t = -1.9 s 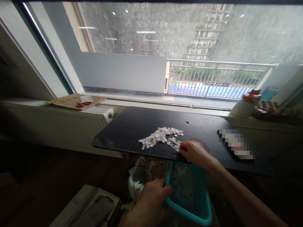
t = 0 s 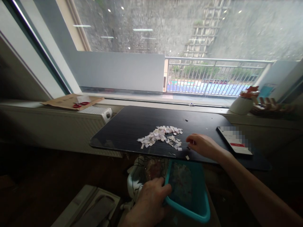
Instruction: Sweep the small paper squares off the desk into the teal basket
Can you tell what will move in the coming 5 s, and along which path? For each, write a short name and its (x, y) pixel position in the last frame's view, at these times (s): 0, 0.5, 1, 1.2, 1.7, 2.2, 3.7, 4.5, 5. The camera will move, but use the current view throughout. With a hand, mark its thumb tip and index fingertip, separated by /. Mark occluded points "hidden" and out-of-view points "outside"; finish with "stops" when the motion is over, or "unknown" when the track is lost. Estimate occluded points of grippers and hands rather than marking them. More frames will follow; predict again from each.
teal plastic basket: (187, 189) (186, 189) (186, 189) (185, 188) (186, 188) (186, 188) (185, 190) (191, 198) (190, 192)
translucent pink protractor: (193, 140) (196, 139) (199, 151) (199, 154) (196, 151) (196, 158) (198, 157) (174, 155) (183, 147)
left hand: (167, 206)/(167, 200) (167, 204)/(167, 199) (165, 202)/(166, 199) (164, 201)/(165, 199) (164, 201)/(165, 199) (164, 202)/(165, 198) (163, 203)/(163, 200) (173, 208)/(172, 201) (171, 209)/(170, 201)
right hand: (190, 143)/(187, 143) (196, 143)/(199, 139) (198, 152)/(194, 150) (201, 155)/(196, 153) (198, 152)/(189, 147) (199, 160)/(193, 158) (200, 159)/(196, 154) (179, 156)/(174, 151) (187, 149)/(184, 143)

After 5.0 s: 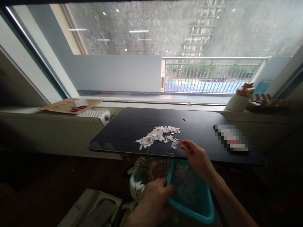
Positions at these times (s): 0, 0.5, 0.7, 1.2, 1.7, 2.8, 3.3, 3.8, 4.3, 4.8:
translucent pink protractor: (179, 146) (180, 147) (179, 147) (169, 150) (173, 148) (175, 142) (182, 145) (172, 142) (171, 141) (178, 145)
left hand: (171, 207)/(171, 200) (171, 207)/(171, 200) (171, 207)/(171, 199) (172, 209)/(170, 201) (169, 208)/(169, 199) (163, 204)/(165, 200) (165, 205)/(165, 200) stops
right hand: (185, 147)/(182, 142) (187, 149)/(183, 144) (184, 149)/(181, 144) (175, 152)/(171, 147) (178, 149)/(175, 145) (180, 141)/(175, 138) (185, 144)/(180, 141) (177, 141)/(171, 138) (176, 142)/(168, 141) (183, 144)/(177, 142)

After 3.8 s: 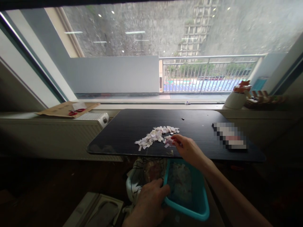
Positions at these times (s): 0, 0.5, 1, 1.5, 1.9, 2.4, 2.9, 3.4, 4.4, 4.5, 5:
translucent pink protractor: (171, 142) (170, 141) (177, 145) (176, 149) (182, 144) (178, 148) (188, 146) (186, 142) (182, 142) (183, 142) (185, 143)
left hand: (166, 207)/(167, 200) (166, 207)/(166, 200) (167, 207)/(168, 201) (174, 204)/(172, 197) (172, 204)/(171, 197) (173, 205)/(171, 198) (166, 204)/(166, 200) (159, 208)/(161, 203) stops
right hand: (175, 141)/(170, 138) (175, 142)/(167, 141) (182, 144)/(176, 142) (181, 151)/(176, 148) (188, 148)/(183, 143) (182, 150)/(178, 145) (193, 148)/(190, 143) (191, 144)/(187, 140) (187, 142)/(182, 139) (188, 143)/(184, 140) (191, 144)/(187, 141)

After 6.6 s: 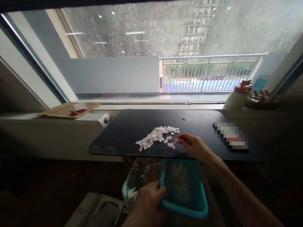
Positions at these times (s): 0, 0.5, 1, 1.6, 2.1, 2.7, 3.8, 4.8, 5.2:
translucent pink protractor: (177, 141) (180, 144) (181, 141) (173, 144) (180, 141) (180, 141) (185, 142) (180, 134) (179, 137)
right hand: (182, 141)/(177, 138) (186, 144)/(182, 141) (185, 142)/(182, 140) (178, 145)/(173, 143) (186, 142)/(183, 139) (184, 141)/(180, 139) (191, 144)/(187, 142) (184, 134)/(181, 133) (184, 138)/(179, 136)

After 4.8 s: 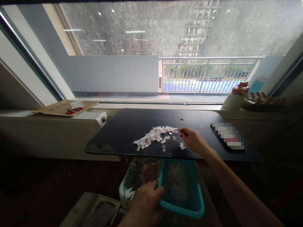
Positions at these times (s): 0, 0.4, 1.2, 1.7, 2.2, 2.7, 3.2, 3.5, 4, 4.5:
translucent pink protractor: (178, 134) (177, 137) (173, 142) (170, 144) (179, 137) (188, 145) (190, 148) (190, 148) (192, 151) (194, 149)
right hand: (182, 134)/(179, 132) (182, 138)/(177, 136) (179, 145)/(174, 142) (174, 147)/(170, 144) (184, 136)/(181, 135) (194, 146)/(190, 144) (195, 149)/(190, 147) (197, 150)/(192, 147) (198, 151)/(194, 149) (200, 150)/(196, 147)

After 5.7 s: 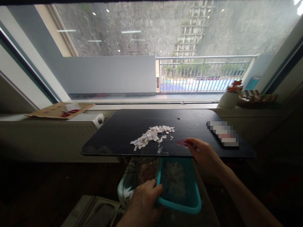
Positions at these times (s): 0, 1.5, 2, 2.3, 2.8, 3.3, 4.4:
teal plastic basket: (178, 185) (180, 188) (179, 192) (179, 192) (178, 192) (178, 189) (174, 183)
translucent pink protractor: (183, 143) (173, 150) (162, 150) (161, 150) (159, 154) (158, 152) (175, 139)
left hand: (157, 203)/(158, 200) (162, 208)/(163, 200) (164, 210)/(164, 200) (165, 209)/(163, 200) (163, 210)/(163, 200) (161, 210)/(161, 201) (154, 204)/(156, 198)
right hand: (188, 145)/(183, 143) (177, 154)/(173, 149) (168, 153)/(163, 150) (166, 151)/(160, 149) (166, 158)/(159, 155) (164, 152)/(158, 151) (178, 140)/(174, 137)

